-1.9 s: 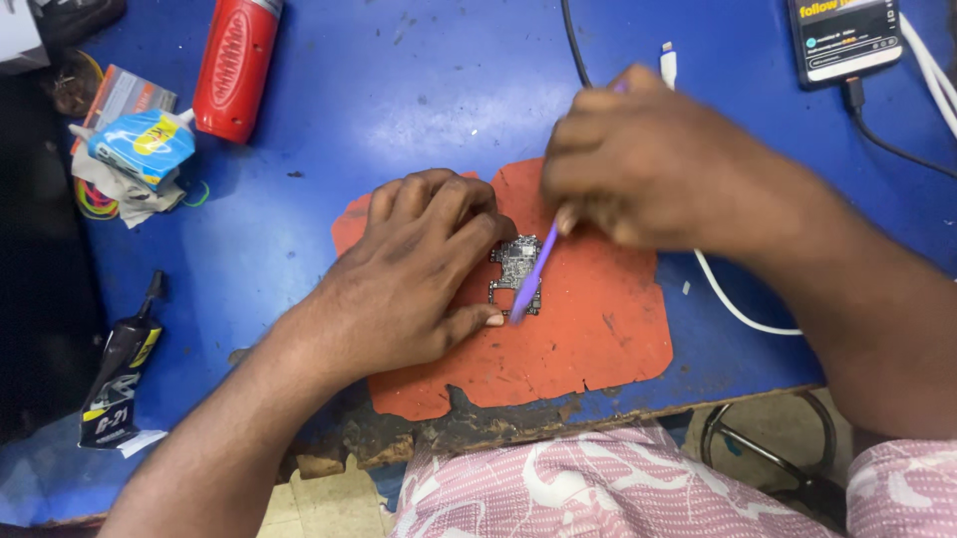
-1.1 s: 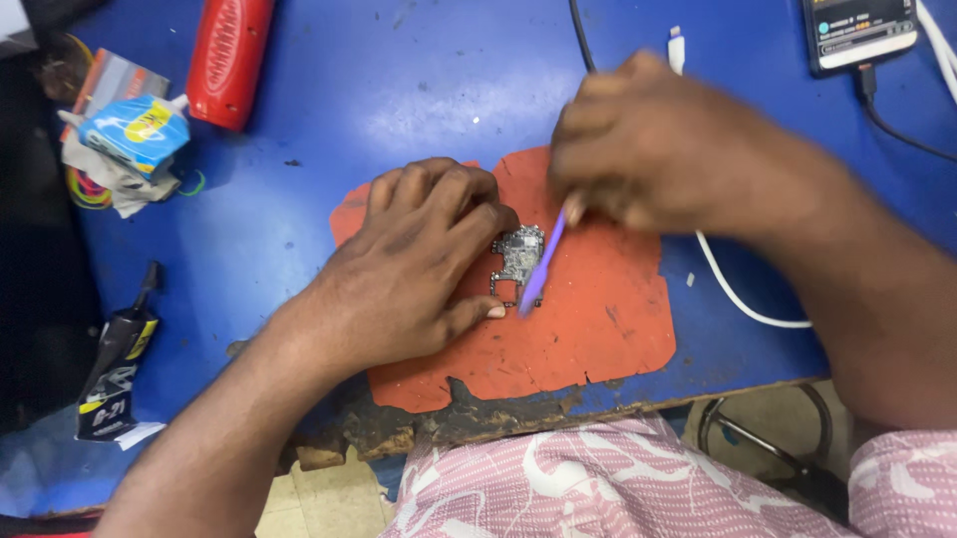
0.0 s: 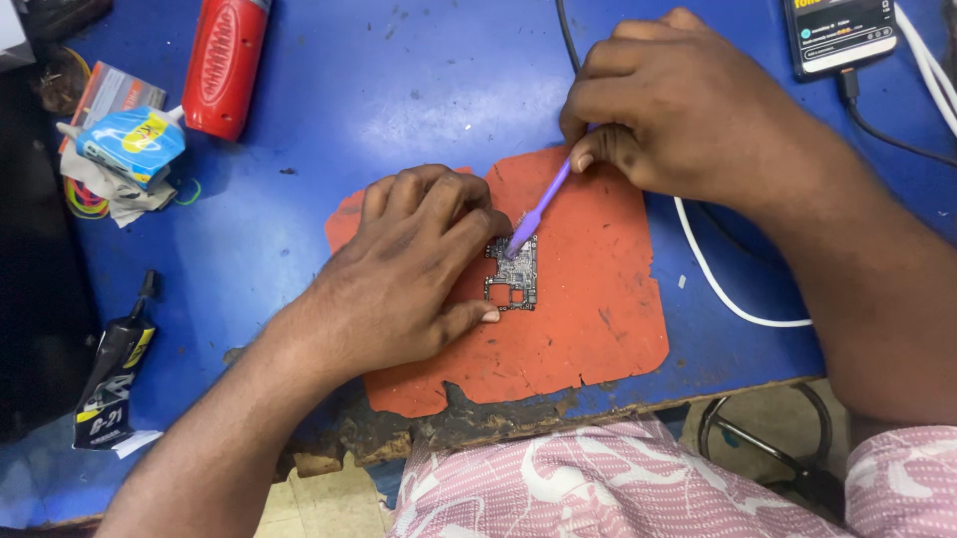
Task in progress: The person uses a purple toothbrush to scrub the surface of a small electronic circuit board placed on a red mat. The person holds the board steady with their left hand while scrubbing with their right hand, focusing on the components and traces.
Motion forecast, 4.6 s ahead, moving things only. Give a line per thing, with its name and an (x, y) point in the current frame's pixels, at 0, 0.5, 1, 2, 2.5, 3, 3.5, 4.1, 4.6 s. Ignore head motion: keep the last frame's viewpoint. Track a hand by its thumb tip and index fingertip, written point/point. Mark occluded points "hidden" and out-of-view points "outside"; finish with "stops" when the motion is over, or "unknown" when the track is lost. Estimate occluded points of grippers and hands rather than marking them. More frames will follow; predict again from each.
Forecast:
purple toothbrush: (547, 199) (532, 238) (697, 285) (543, 222) (569, 171) (543, 220) (567, 179) (574, 167) (542, 218)
small circuit board: (513, 273) (517, 270) (653, 331) (537, 251) stops
left hand: (493, 324)/(501, 228) (497, 320)/(507, 225) (608, 358)/(660, 293) (517, 309)/(522, 203) (517, 305)/(524, 205) stops
right hand: (581, 160)/(580, 139) (580, 198)/(563, 176) (756, 264)/(749, 255) (590, 182)/(575, 169) (609, 120)/(606, 106) (586, 182)/(579, 165) (608, 129)/(601, 110) (615, 114)/(612, 104) (586, 180)/(577, 164)

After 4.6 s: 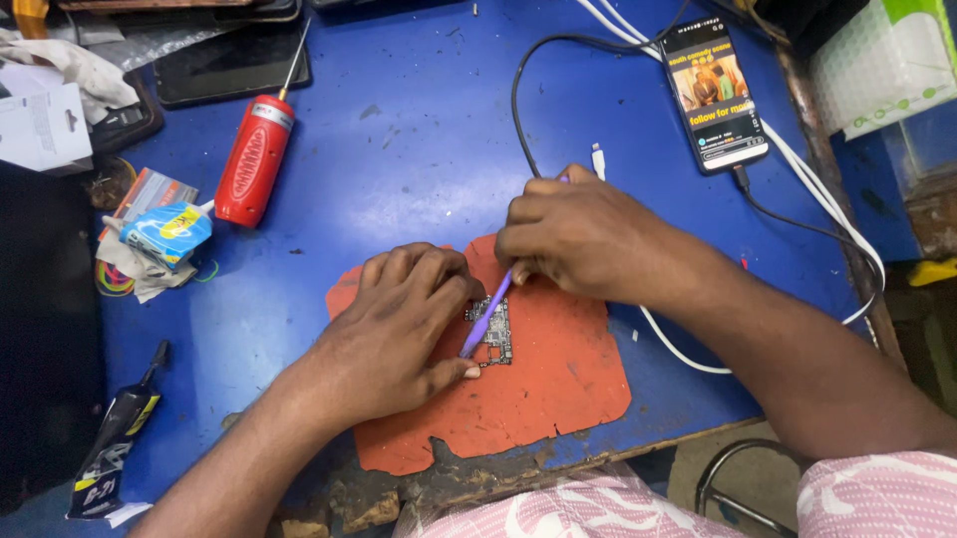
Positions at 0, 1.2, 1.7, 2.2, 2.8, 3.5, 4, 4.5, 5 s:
purple toothbrush: (492, 306) (501, 289) (508, 276) (505, 299) (495, 315) (521, 297) (528, 261) (511, 290) (506, 309)
small circuit board: (489, 332) (489, 333) (486, 332) (503, 348) (503, 348) (503, 348) (507, 328) (496, 331) (498, 335)
left hand: (478, 376)/(476, 293) (474, 379)/(476, 293) (473, 379)/(474, 294) (399, 330)/(439, 320) outside outside (507, 330)/(477, 254) (493, 374)/(489, 293) (480, 387)/(479, 299)
right hand: (524, 276)/(516, 265) (532, 251)/(526, 243) (539, 237)/(547, 229) (541, 258)/(541, 252) (526, 280)/(535, 272) (545, 259)/(560, 253) (562, 226)/(564, 209) (534, 253)/(541, 237) (539, 271)/(526, 260)

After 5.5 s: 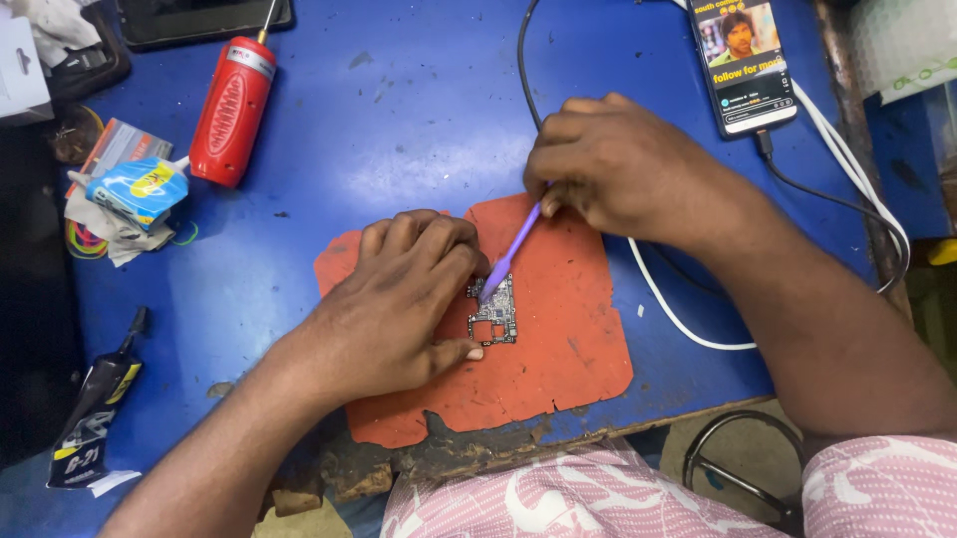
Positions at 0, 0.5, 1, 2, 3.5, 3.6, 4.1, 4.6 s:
purple toothbrush: (514, 248) (495, 284) (514, 246) (516, 244) (496, 282) (508, 252) (494, 285) (516, 246)
right hand: (547, 205)/(546, 193) (539, 239)/(519, 237) (551, 198)/(540, 195) (551, 197)/(542, 190) (542, 245)/(519, 233) (539, 207)/(534, 198) (544, 243)/(524, 239) (555, 204)/(552, 194)

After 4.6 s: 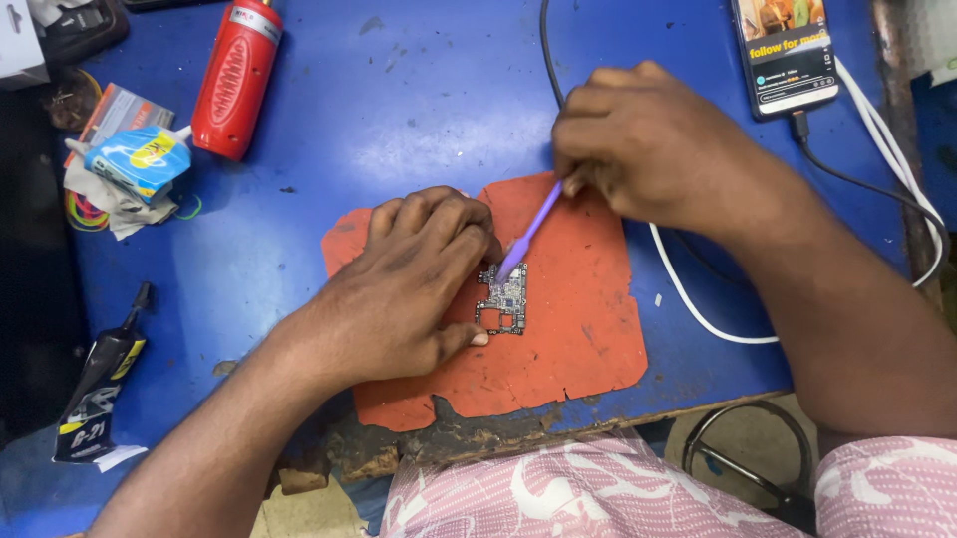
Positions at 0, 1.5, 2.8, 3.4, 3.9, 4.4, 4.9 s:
purple toothbrush: (534, 227) (522, 272) (527, 282) (523, 241) (521, 251) (515, 257) (523, 241)
right hand: (578, 184)/(575, 173) (569, 227)/(557, 220) (571, 234)/(552, 228) (574, 199)/(559, 186) (573, 199)/(563, 202) (571, 211)/(557, 204) (565, 201)/(566, 182)

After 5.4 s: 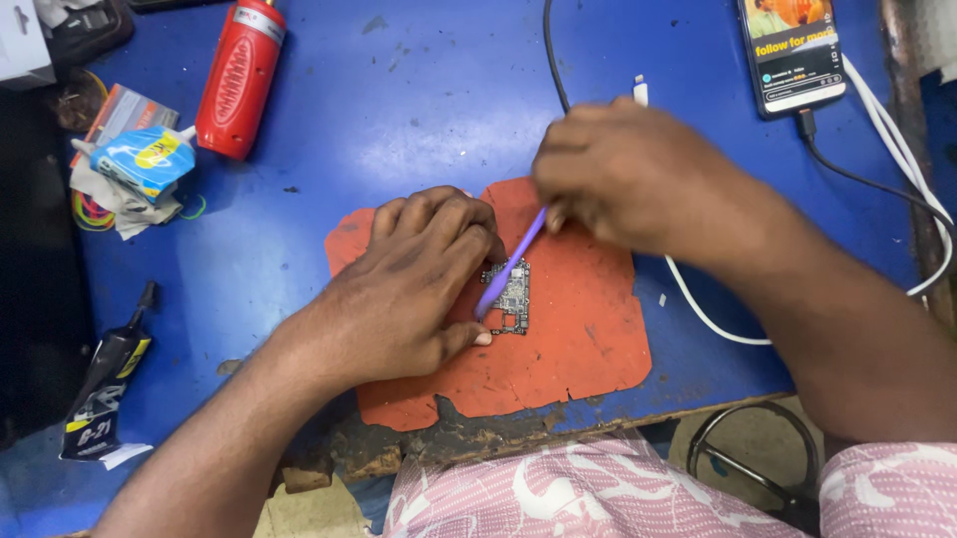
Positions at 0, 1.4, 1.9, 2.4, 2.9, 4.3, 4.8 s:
purple toothbrush: (516, 259) (516, 270) (535, 228) (517, 257) (522, 239) (525, 245) (532, 245)
right hand: (574, 213)/(570, 207) (571, 222)/(565, 217) (577, 181)/(584, 170) (569, 217)/(568, 206) (567, 198)/(574, 188) (579, 200)/(572, 195) (577, 194)/(574, 189)

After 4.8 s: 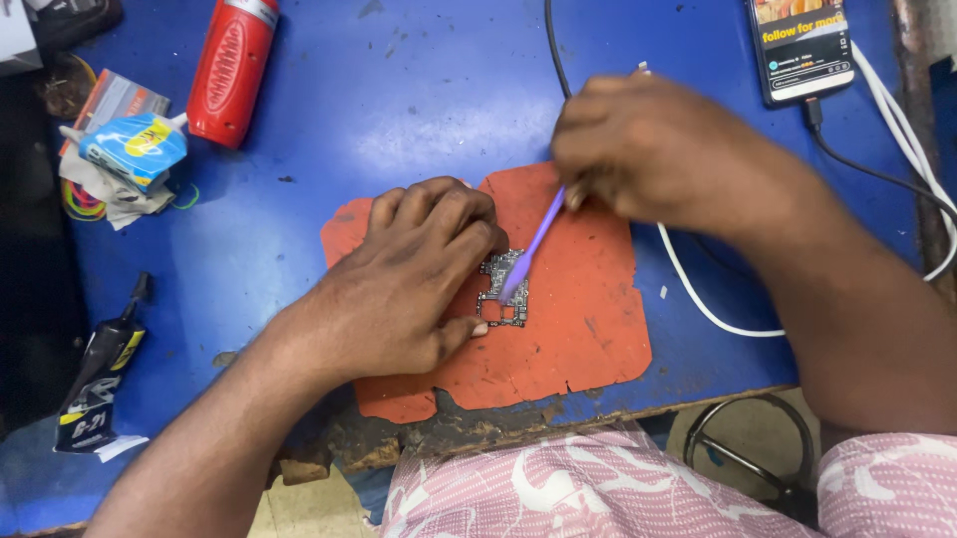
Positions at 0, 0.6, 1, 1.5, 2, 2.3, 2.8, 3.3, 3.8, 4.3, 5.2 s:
purple toothbrush: (538, 239) (526, 267) (541, 238) (536, 260) (547, 243) (536, 266) (547, 216) (529, 253) (536, 231) (527, 249) (522, 256)
right hand: (585, 187)/(583, 183) (584, 220)/(576, 214) (585, 191)/(579, 182) (594, 218)/(580, 207) (593, 196)/(599, 187) (591, 226)/(585, 212) (594, 172)/(592, 160) (585, 215)/(580, 201) (584, 185)/(584, 172) (583, 206)/(576, 195) (576, 214)/(573, 204)

